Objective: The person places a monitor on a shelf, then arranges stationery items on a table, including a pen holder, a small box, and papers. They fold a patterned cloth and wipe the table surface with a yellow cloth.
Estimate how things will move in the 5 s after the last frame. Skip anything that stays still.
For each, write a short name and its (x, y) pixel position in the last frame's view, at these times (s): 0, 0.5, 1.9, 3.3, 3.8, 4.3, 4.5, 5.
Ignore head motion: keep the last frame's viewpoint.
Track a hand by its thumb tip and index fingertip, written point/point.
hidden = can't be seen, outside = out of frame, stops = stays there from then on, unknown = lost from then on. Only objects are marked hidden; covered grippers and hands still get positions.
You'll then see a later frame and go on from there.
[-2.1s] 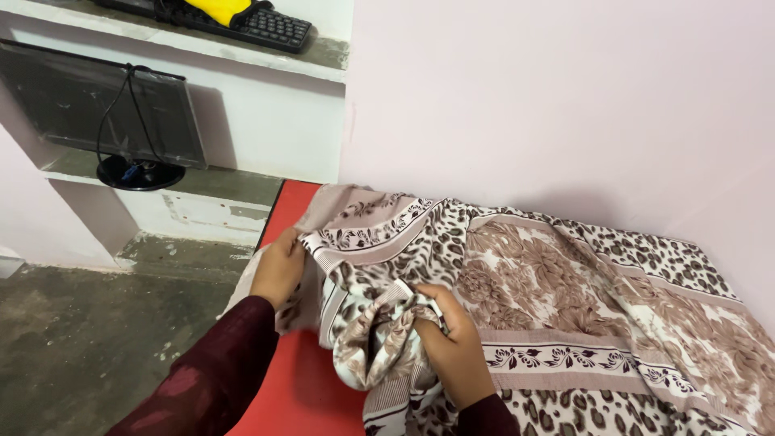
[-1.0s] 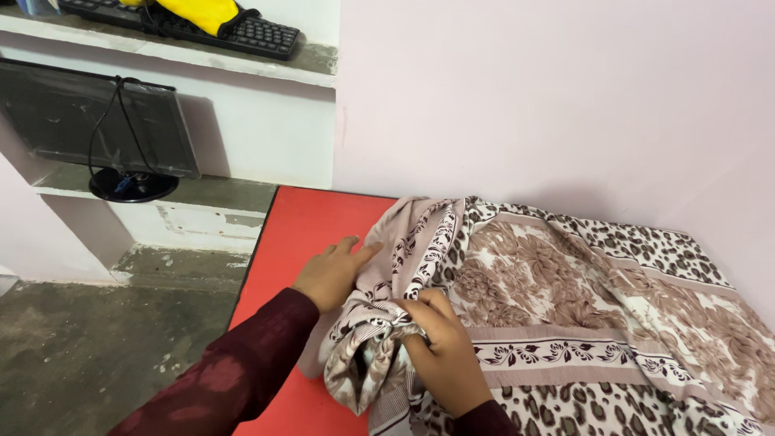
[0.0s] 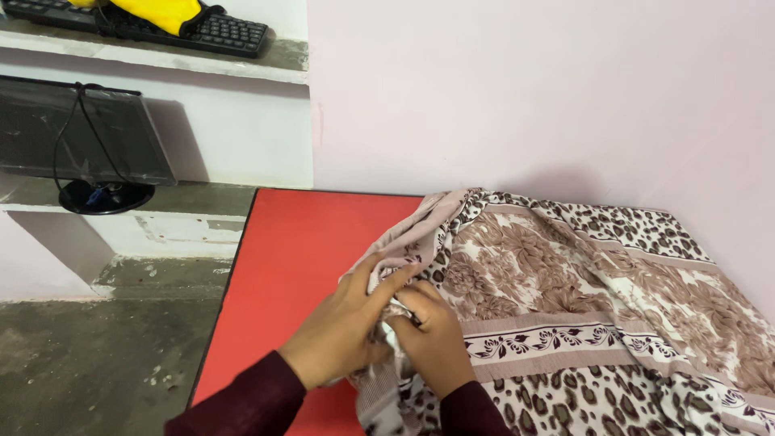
leopard and floral patterned cloth: (551, 309) (540, 308) (550, 302) (571, 308) (578, 311) (561, 298) (560, 291) (562, 292)
left hand: (384, 356)/(413, 267) (322, 280)/(322, 243) (378, 298)/(401, 275) (378, 297)/(423, 283) (394, 299)/(422, 230) (378, 274)/(408, 238) (358, 268)/(388, 234) (395, 299)/(434, 281)
right hand: (391, 316)/(387, 296) (369, 367)/(397, 289) (435, 313)/(432, 285) (479, 266)/(472, 254) (443, 285)/(452, 270) (536, 349)/(528, 324) (583, 347)/(579, 329) (576, 290)/(563, 285)

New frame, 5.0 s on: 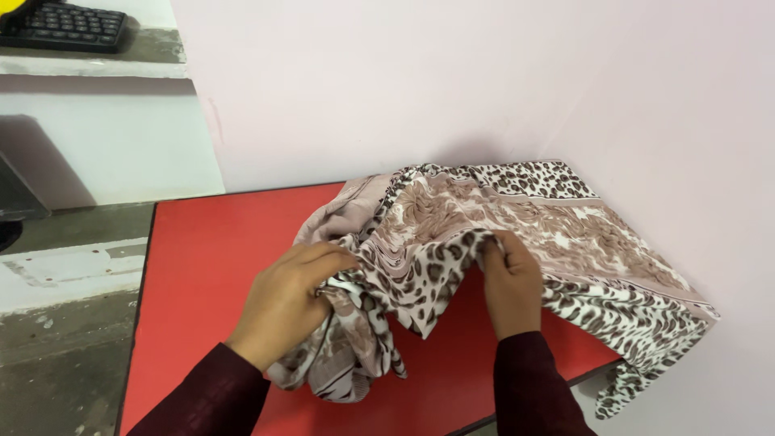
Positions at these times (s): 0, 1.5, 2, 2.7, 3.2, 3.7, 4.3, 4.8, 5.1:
leopard and floral patterned cloth: (472, 248) (503, 261) (527, 249) (518, 224) (508, 226) (498, 248) (500, 249) (509, 246) (512, 230)
left hand: (315, 294)/(350, 267) (412, 277)/(427, 254) (412, 265)/(426, 234) (494, 283)/(511, 259) (493, 273)/(519, 244) (463, 250)/(482, 228) (463, 252)/(476, 226) (490, 267)/(493, 247) (488, 276)/(509, 234)
right hand: (488, 243)/(477, 241) (489, 304)/(497, 289) (548, 301)/(546, 297) (536, 252)/(532, 250) (519, 263)/(532, 254) (651, 325)/(647, 314) (639, 303)/(618, 281) (572, 254)/(550, 240) (517, 255)/(511, 246)

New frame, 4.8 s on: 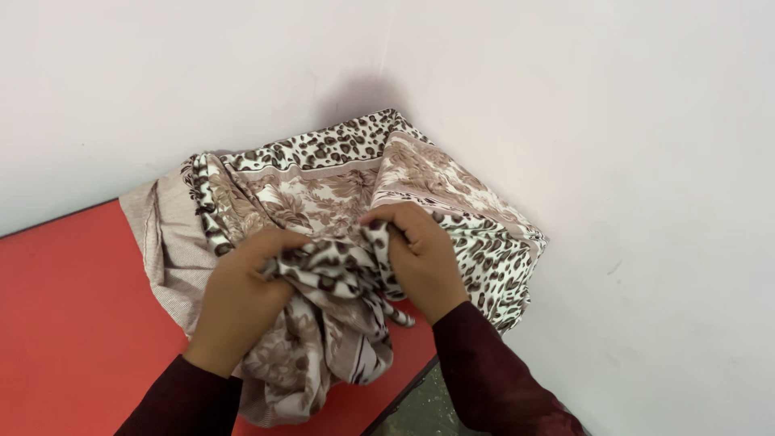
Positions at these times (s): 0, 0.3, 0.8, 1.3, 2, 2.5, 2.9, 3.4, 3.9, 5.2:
leopard and floral patterned cloth: (325, 242) (323, 223) (324, 238) (326, 239) (327, 239) (326, 246) (327, 249) (327, 241) (322, 241) (320, 232)
left hand: (311, 271)/(309, 247) (311, 283)/(320, 229) (303, 282)/(314, 247) (299, 289)/(315, 249) (286, 290)/(299, 251) (287, 293)/(285, 222) (268, 291)/(273, 248) (236, 292)/(245, 253) (235, 295)/(246, 260) (284, 276)/(298, 251)
right hand: (391, 232)/(365, 224) (335, 251)/(327, 242) (474, 283)/(474, 242) (483, 261)/(483, 257) (468, 229)/(467, 231) (428, 219)/(424, 223) (423, 240)/(425, 228) (398, 313)/(431, 271) (447, 242)/(442, 231) (312, 241)/(307, 227)

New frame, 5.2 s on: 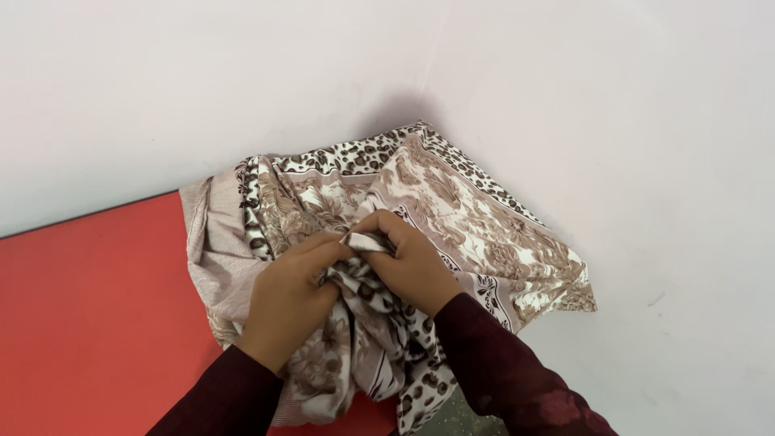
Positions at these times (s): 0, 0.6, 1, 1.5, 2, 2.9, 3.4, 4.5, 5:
leopard and floral patterned cloth: (369, 240) (371, 242) (356, 247) (356, 250) (347, 252) (356, 242) (351, 241) (325, 257) (342, 219)
left hand: (332, 280)/(348, 257) (281, 255)/(294, 223) (310, 268)/(294, 215) (323, 286)/(346, 256) (316, 282)/(322, 250) (263, 266)/(275, 231) (262, 273)/(270, 239) (317, 267)/(321, 218) (335, 267)/(323, 227)
right hand: (361, 248)/(357, 235) (510, 256)/(508, 239) (492, 217)/(491, 180) (376, 209)/(365, 201) (348, 271)/(335, 228) (445, 290)/(448, 277) (467, 232)/(460, 237) (322, 251)/(323, 251) (348, 283)/(324, 235)

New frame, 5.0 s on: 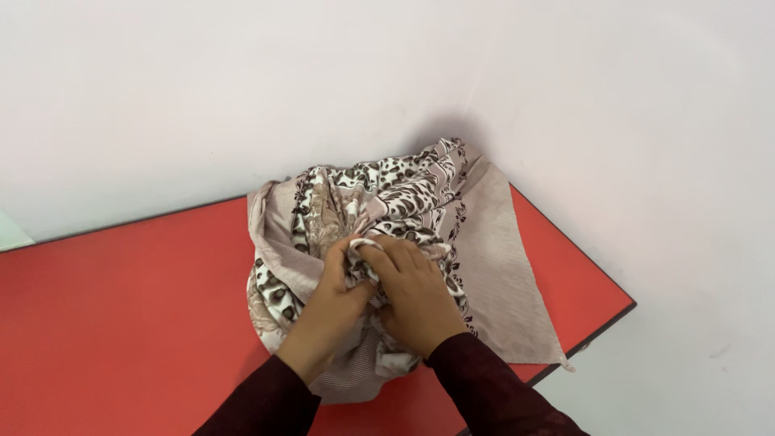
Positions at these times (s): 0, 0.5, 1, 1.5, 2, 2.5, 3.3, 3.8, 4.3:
leopard and floral patterned cloth: (381, 236) (397, 257) (423, 261) (437, 261) (435, 272) (454, 280) (465, 280) (468, 283) (464, 287)
left hand: (371, 285)/(362, 243) (292, 264)/(258, 241) (343, 262)/(359, 248) (438, 318)/(432, 301) (339, 278)/(343, 251) (375, 259)/(360, 227) (396, 218)/(404, 210) (433, 252)/(445, 251) (455, 283)/(464, 286)
right hand: (384, 302)/(363, 252) (424, 312)/(413, 273) (433, 313)/(430, 272) (417, 288)/(452, 272) (447, 333)/(426, 301) (486, 348)/(461, 324) (487, 344)/(466, 318) (481, 338)/(463, 309) (474, 336)/(457, 303)

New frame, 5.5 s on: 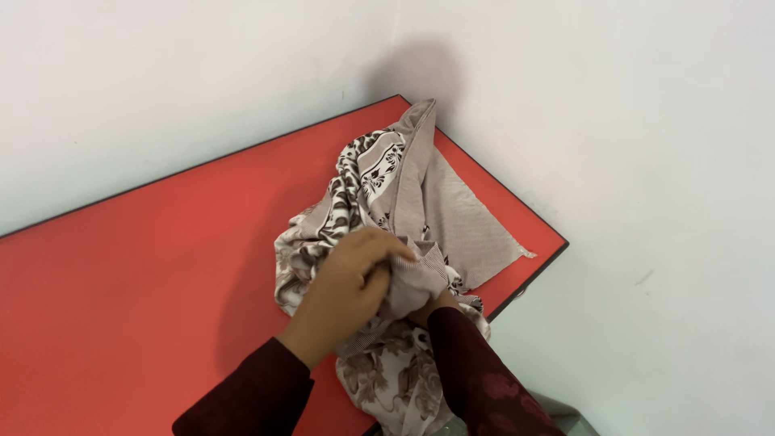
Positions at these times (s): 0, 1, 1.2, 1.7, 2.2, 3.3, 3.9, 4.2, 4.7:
leopard and floral patterned cloth: (394, 264) (360, 269) (353, 268) (342, 261) (319, 260) (304, 259) (299, 263) (282, 275) (272, 284)
left hand: (386, 265)/(406, 258) (310, 279)/(327, 250) (311, 267)/(321, 249) (310, 267)/(317, 254) (282, 254)/(301, 251) (279, 267)/(265, 226) (270, 270)/(263, 234) (269, 274)/(258, 243) (228, 256)/(236, 243)
right hand: (362, 292)/(362, 261) (420, 232)/(420, 228) (442, 235)/(473, 215) (415, 194)/(415, 192) (346, 238)/(329, 221) (355, 224)/(350, 223) (395, 186)/(415, 182) (307, 182)/(297, 177) (260, 239)/(267, 234)

